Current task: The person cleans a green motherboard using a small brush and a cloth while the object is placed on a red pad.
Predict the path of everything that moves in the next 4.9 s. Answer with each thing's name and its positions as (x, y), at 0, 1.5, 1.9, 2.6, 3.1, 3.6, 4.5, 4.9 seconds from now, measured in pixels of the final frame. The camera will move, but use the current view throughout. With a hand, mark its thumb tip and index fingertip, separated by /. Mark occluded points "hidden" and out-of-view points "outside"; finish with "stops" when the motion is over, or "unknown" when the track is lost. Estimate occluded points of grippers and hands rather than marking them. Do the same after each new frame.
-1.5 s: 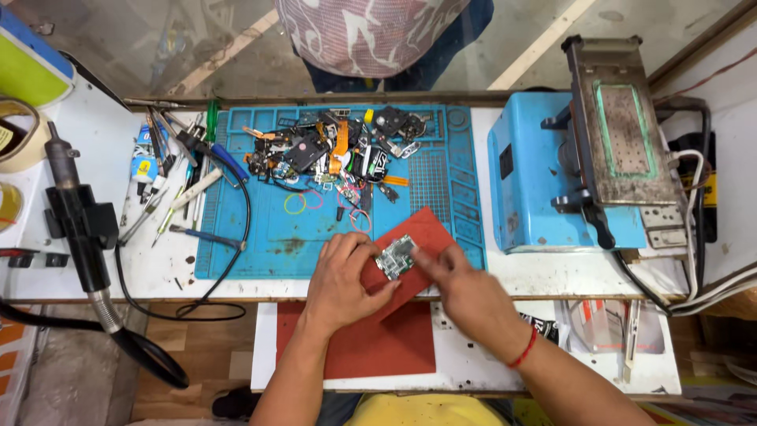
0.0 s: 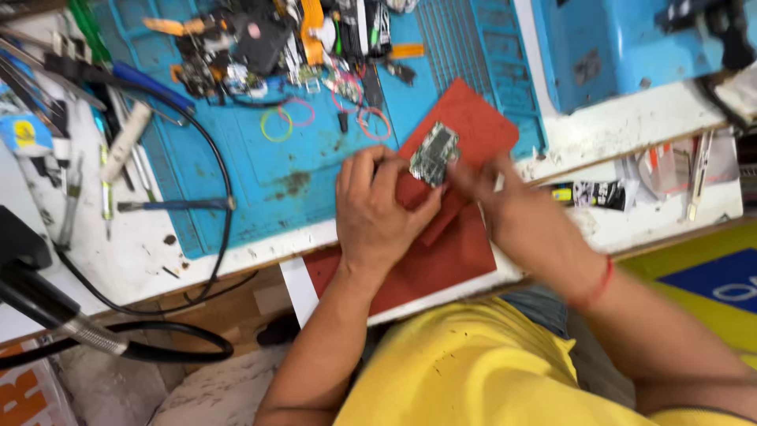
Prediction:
small purple-handled brush: (447, 163) (439, 184) (447, 143) (448, 125) (438, 150) (426, 174) (463, 138) (451, 161)
left hand: (437, 186)/(408, 159) (435, 199)/(407, 177) (433, 200)/(405, 177) (430, 189)/(403, 164) (429, 187)/(402, 165) (429, 185)/(403, 164) (438, 188)/(414, 155) (436, 184)/(411, 152)
right hand: (495, 194)/(456, 149) (517, 187)/(461, 166) (507, 186)/(459, 161) (492, 178)/(448, 149) (492, 168)/(451, 140) (493, 182)/(446, 156) (520, 180)/(479, 141) (511, 182)/(468, 147)

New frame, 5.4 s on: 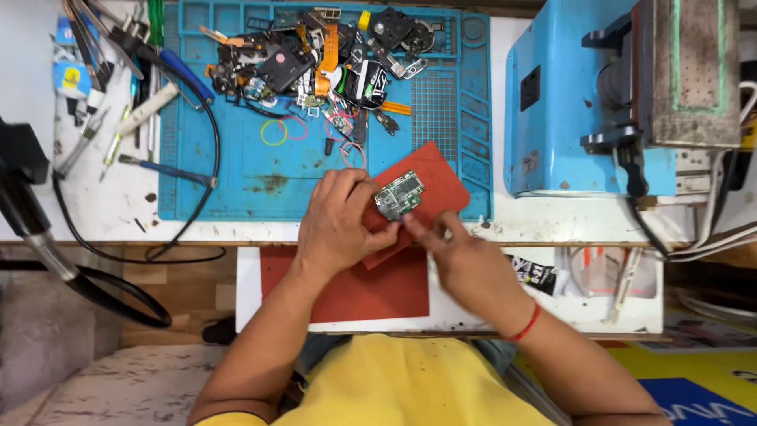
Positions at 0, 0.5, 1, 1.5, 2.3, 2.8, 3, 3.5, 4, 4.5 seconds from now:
small purple-handled brush: (399, 214) (395, 201) (392, 203) (394, 196) (396, 203) (406, 198) (394, 201) (403, 194) (412, 182) (413, 174)
right hand: (439, 230)/(404, 196) (442, 223)/(413, 197) (443, 227)/(411, 200) (443, 226)/(413, 197) (445, 225)/(411, 192) (447, 225)/(413, 191) (447, 240)/(410, 207) (448, 240)/(417, 201) (447, 235)/(421, 191) (446, 233)/(416, 198)

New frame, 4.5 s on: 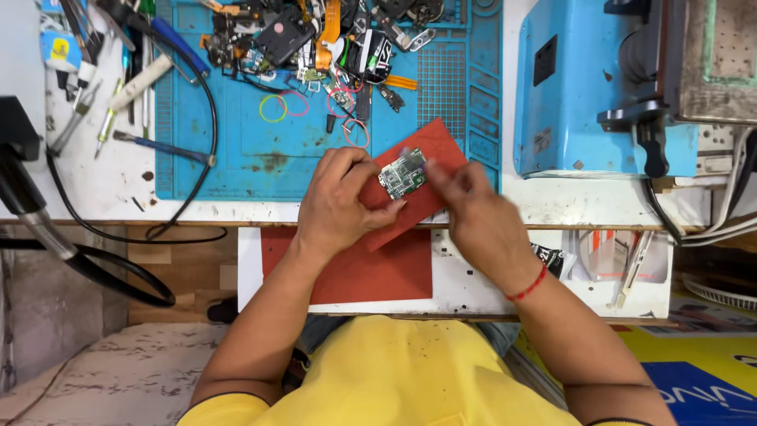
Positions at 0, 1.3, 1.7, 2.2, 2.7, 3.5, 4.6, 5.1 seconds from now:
small purple-handled brush: (418, 160) (411, 167) (414, 175) (430, 179) (411, 169) (419, 158) (391, 171) (419, 165)
right hand: (450, 220)/(420, 184) (450, 218)/(422, 186) (455, 229)/(422, 192) (463, 221)/(437, 181) (453, 220)/(422, 186) (454, 213)/(425, 178) (434, 228)/(407, 187) (454, 218)/(424, 181)

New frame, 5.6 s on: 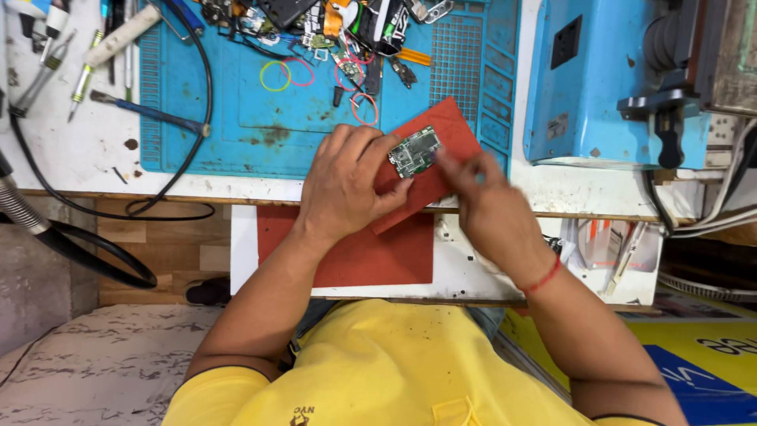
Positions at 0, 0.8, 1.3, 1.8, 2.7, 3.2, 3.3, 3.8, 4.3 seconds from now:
small purple-handled brush: (431, 149) (433, 133) (402, 161) (417, 161) (430, 136) (436, 124) (409, 166) (412, 164) (419, 150)
right hand: (460, 204)/(432, 166) (458, 189)/(440, 150) (452, 198)/(424, 157) (460, 190)/(434, 148) (465, 191)/(439, 153) (461, 188)/(435, 155) (462, 192)/(433, 158) (461, 197)/(430, 160) (467, 190)/(433, 149)

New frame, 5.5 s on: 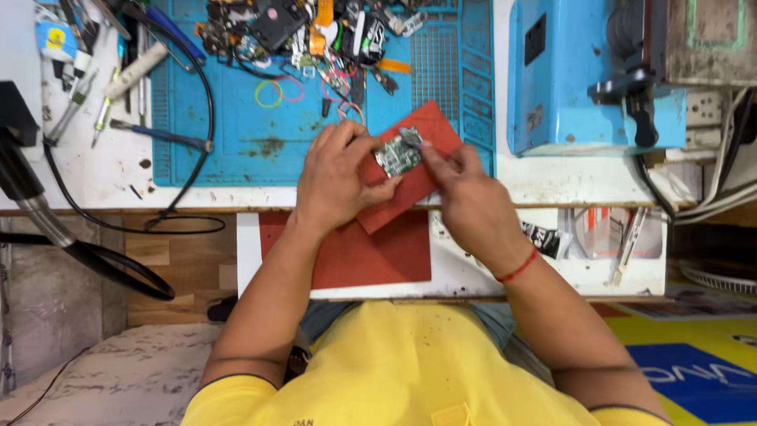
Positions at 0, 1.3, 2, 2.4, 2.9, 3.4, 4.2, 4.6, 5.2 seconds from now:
small purple-handled brush: (413, 140) (394, 165) (410, 133) (400, 164) (414, 145) (419, 131) (411, 154) (397, 162) (417, 128)
left hand: (394, 184)/(381, 147) (322, 139)/(186, 20) (396, 177)/(371, 118) (393, 180)/(378, 133) (395, 178)/(382, 141) stops
right hand: (450, 195)/(425, 156) (431, 197)/(405, 162) (442, 188)/(413, 150) (446, 188)/(409, 153) (451, 191)/(422, 157) (456, 190)/(425, 155) (452, 186)/(419, 148) (441, 194)/(414, 162) (460, 185)/(428, 151)

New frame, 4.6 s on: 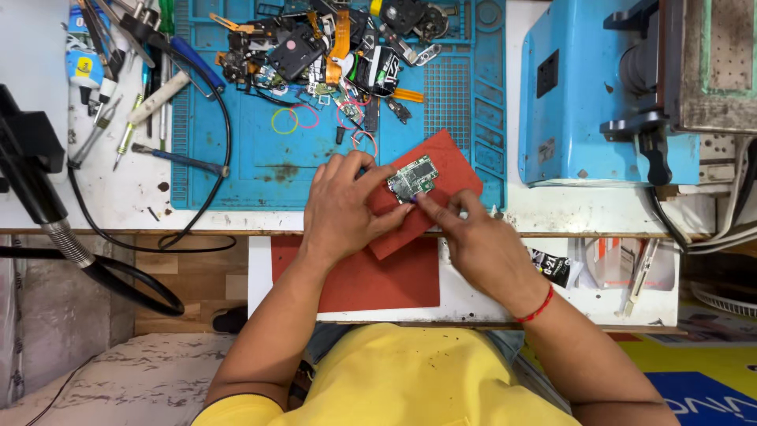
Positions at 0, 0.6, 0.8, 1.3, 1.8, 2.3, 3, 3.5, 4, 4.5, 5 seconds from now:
small purple-handled brush: (408, 195) (429, 164) (427, 172) (426, 171) (422, 169) (410, 191) (424, 184) (413, 189) (404, 196) (421, 183) (422, 183)
right hand: (450, 227)/(425, 196) (469, 219)/(438, 186) (469, 222)/(433, 190) (464, 222)/(434, 190) (465, 225)/(432, 189) (445, 231)/(417, 192) (463, 216)/(430, 185) (460, 225)/(426, 195) (460, 233)/(428, 201) (460, 220)/(435, 185) (460, 225)/(433, 189)

